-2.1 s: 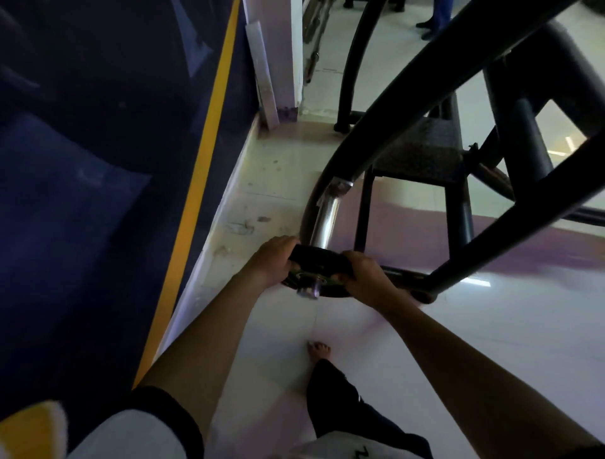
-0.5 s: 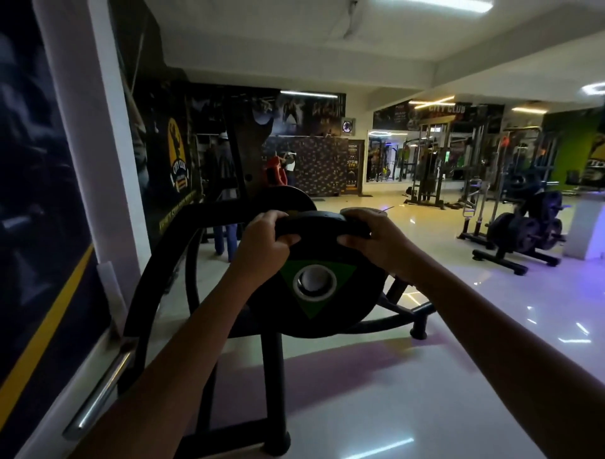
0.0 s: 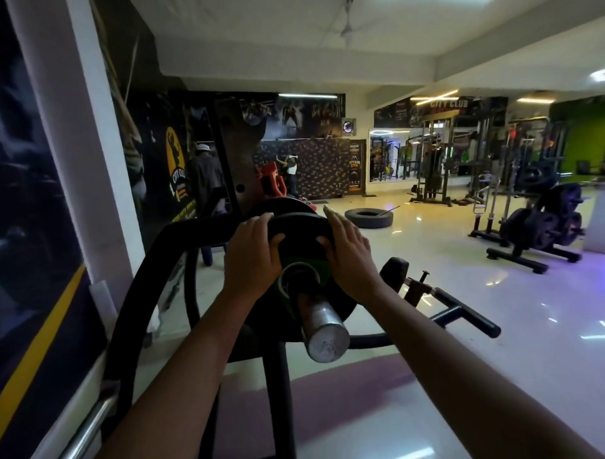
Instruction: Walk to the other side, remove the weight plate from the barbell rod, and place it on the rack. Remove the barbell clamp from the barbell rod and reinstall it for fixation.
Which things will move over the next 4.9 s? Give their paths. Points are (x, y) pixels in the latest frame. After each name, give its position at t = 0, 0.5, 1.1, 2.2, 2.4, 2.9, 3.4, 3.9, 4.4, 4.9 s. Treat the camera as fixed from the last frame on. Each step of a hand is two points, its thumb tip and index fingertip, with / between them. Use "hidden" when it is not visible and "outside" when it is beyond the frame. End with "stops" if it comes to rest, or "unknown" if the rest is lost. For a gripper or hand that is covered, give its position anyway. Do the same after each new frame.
black weight plate with green triangle: (301, 276) (291, 249) stops
left hand: (278, 233)/(269, 215) (276, 230)/(265, 203) (275, 224)/(263, 197) (409, 351)/(365, 267) (483, 371)/(449, 288) (544, 289)/(512, 244) (421, 240)/(407, 212) (348, 206)/(330, 186) (303, 202)/(283, 188) (301, 202)/(283, 189)
right hand: (320, 239)/(326, 206) (298, 232)/(309, 204) (299, 228)/(304, 201) (442, 334)/(457, 257) (519, 356)/(533, 279) (556, 292)/(555, 244) (433, 244)/(431, 215) (346, 216)/(345, 194) (292, 195)/(283, 197) (283, 187)/(271, 192)

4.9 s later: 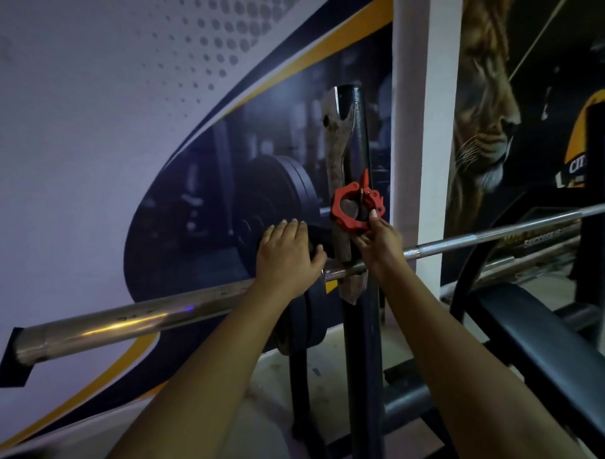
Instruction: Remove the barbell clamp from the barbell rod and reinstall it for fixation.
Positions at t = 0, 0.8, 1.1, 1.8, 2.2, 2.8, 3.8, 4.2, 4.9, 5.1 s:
red barbell clamp: (357, 207) (335, 228) (196, 273) outside (50, 339) (224, 290) (235, 284) (239, 281) (254, 289) (248, 287)
left hand: (319, 244)/(301, 217) (288, 218)/(291, 209) (171, 249)/(197, 252) outside/(5, 312) (52, 322)/(65, 307) (218, 283)/(236, 275) (233, 275)/(245, 269) (250, 249)/(258, 218) stops
right hand: (367, 214)/(362, 216) (355, 234)/(346, 230) (210, 277)/(183, 286) outside/(2, 345) (26, 349)/(63, 331) (209, 301)/(236, 292) (244, 251)/(243, 277) (241, 258)/(255, 259) (251, 305)/(263, 284) (236, 303)/(262, 285)

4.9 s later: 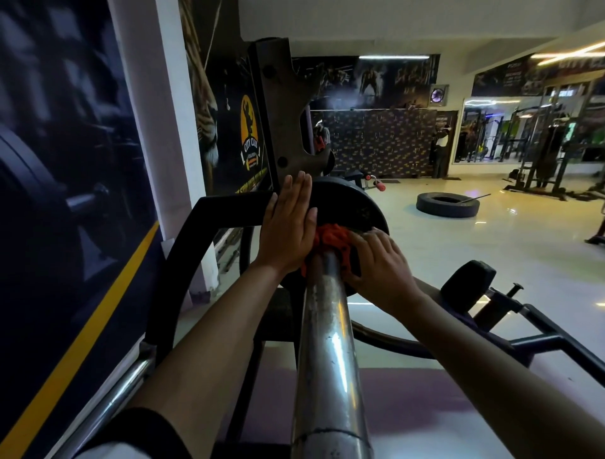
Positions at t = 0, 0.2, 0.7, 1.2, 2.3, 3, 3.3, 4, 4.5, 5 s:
left hand: (311, 207)/(306, 175) (310, 208)/(303, 175) (313, 218)/(299, 178) (312, 244)/(282, 146) unknown
right hand: (341, 260)/(354, 230) (341, 261)/(352, 232) (364, 238)/(367, 191) (386, 238)/(415, 152) unknown

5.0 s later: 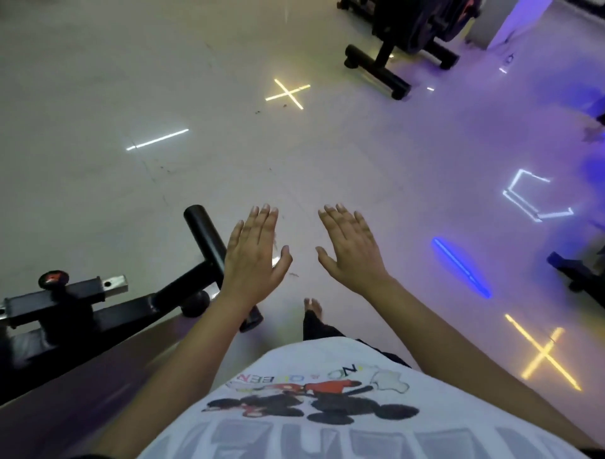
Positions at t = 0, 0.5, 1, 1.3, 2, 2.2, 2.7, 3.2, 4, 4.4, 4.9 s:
left hand: (283, 250)/(271, 214) (227, 112)/(205, 91) (122, 40)/(95, 20) (49, 13)/outside outside outside outside unknown
right hand: (321, 248)/(325, 212) (258, 109)/(251, 81) (147, 33)/(131, 10) (76, 12)/outside outside outside outside unknown

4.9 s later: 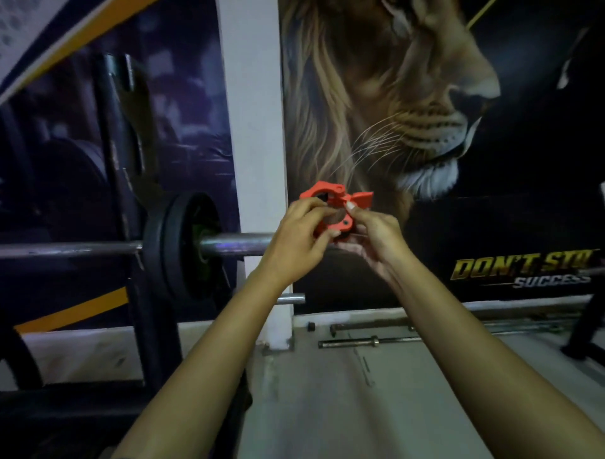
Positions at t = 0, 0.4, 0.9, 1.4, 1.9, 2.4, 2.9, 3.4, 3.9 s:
red barbell clamp: (329, 208) (388, 228) (366, 237) (347, 238) (281, 235) (225, 237) (225, 237) (224, 239) (233, 235)
left hand: (334, 229)/(334, 211) (374, 217)/(371, 211) (377, 228)/(363, 215) (361, 235)/(346, 225) (288, 235)/(277, 229) (227, 236)/(214, 231) (227, 257)/(211, 202) (228, 263)/(211, 218) (228, 253)/(214, 216)
right hand: (345, 207)/(339, 213) (402, 226)/(392, 225) (372, 231)/(357, 226) (345, 230)/(331, 224) (287, 235)/(273, 225) (229, 236)/(218, 224) (226, 230)/(208, 210) (223, 219)/(211, 194) (227, 218)/(217, 191)

